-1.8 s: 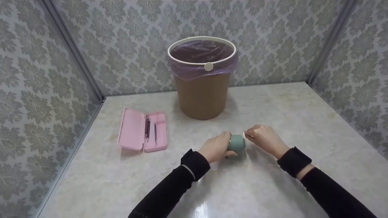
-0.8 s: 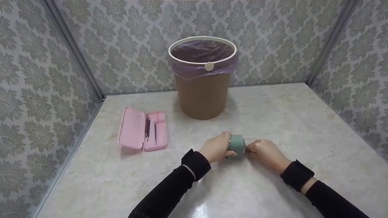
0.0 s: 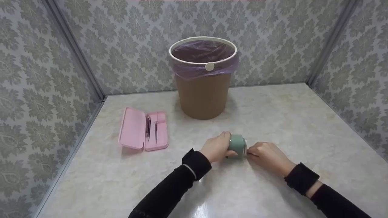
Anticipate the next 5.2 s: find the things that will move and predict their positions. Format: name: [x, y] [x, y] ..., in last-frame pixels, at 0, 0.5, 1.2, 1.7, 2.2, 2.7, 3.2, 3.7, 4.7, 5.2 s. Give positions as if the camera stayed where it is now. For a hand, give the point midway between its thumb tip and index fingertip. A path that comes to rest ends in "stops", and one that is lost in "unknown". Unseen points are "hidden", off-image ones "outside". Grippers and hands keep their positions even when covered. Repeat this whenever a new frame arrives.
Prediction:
right hand: [245, 154] [247, 154] [247, 152] [247, 143] [246, 138] [244, 133] [242, 135] [243, 142] [244, 154] [246, 155]

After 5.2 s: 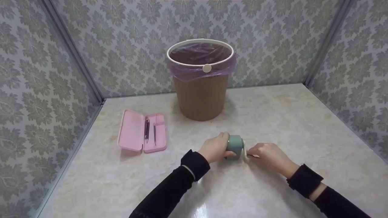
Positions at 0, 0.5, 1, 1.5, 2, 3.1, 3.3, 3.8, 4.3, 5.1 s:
right hand: [245, 156] [246, 154] [246, 150] [246, 145] [243, 135] [240, 135] [239, 136] [242, 143] [242, 154] [248, 156]

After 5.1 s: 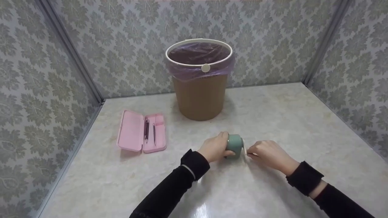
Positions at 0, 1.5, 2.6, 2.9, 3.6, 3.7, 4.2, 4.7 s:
right hand: [247, 156] [244, 137] [242, 134] [244, 140] [244, 153] [244, 154] [247, 156] [248, 149]

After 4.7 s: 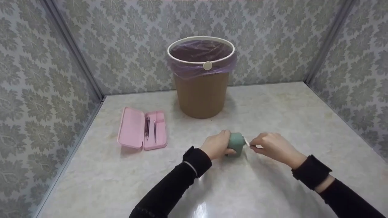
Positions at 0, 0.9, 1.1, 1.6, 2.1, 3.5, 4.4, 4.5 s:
right hand: [248, 148] [243, 132] [242, 131] [243, 137] [244, 145] [247, 147] [244, 131] [243, 131]

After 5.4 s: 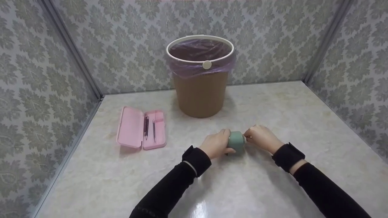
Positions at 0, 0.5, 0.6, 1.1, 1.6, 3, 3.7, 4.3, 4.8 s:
right hand: [245, 138] [244, 144] [242, 145] [243, 150] [246, 148] [241, 131] [244, 145] [243, 148] [241, 141]

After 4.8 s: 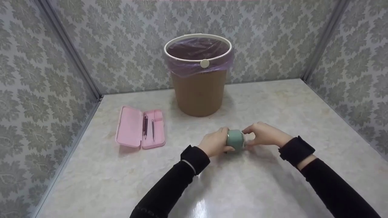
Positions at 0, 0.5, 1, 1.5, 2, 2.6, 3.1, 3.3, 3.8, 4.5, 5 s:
left hand: [228, 139] [230, 137] [230, 137] [219, 138] [217, 138] [217, 138] [217, 137] [216, 138] stops
right hand: [240, 139] [229, 135] [227, 135] [229, 137] [233, 136] stops

